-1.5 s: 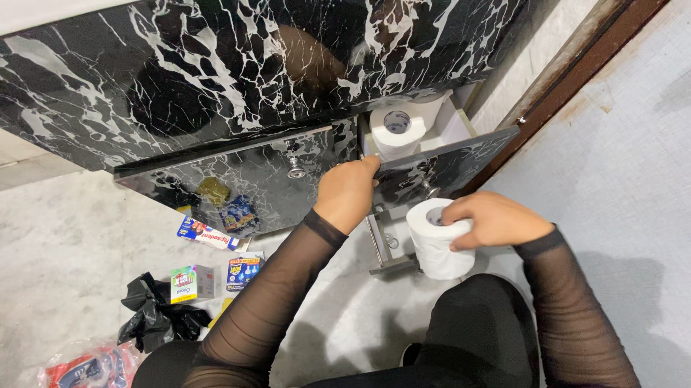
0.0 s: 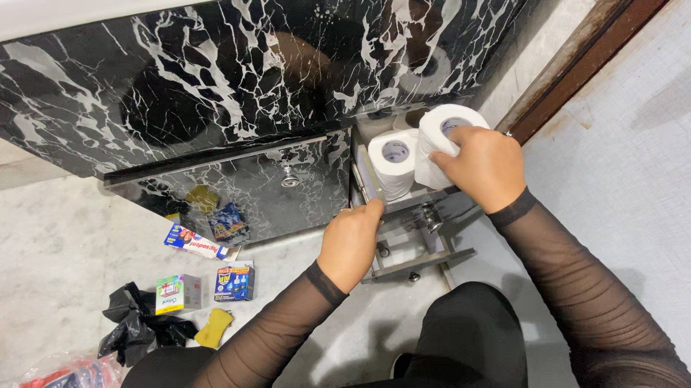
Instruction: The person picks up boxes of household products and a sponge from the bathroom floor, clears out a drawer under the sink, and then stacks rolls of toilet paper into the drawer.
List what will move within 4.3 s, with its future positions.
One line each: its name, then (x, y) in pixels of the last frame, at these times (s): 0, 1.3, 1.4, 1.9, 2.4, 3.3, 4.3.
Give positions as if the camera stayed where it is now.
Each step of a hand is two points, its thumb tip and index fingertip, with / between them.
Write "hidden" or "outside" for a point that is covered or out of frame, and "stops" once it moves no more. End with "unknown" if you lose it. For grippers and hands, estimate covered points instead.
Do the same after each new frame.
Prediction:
white toilet paper roll: (448, 142) (446, 160) (449, 161) (437, 170) (433, 166) (457, 148) (496, 123)
white toilet paper roll: (393, 162) (393, 162) (393, 162) (393, 162) (393, 162) (393, 162) (415, 196)
black marble-patterned drawer: (423, 197) (422, 202) (423, 204) (421, 204) (421, 203) (428, 205) (432, 212)
left hand: (373, 221)/(376, 213) (373, 226)/(375, 218) (373, 227)/(374, 219) (372, 226)/(373, 219) (369, 232)/(373, 222) (372, 229)/(377, 218) (391, 182)/(389, 165)
right hand: (433, 159)/(451, 146) (444, 187)/(459, 173) (442, 188)/(460, 174) (419, 175)/(445, 128) (421, 177)/(438, 135) (449, 166)/(449, 107) (480, 146)/(505, 86)

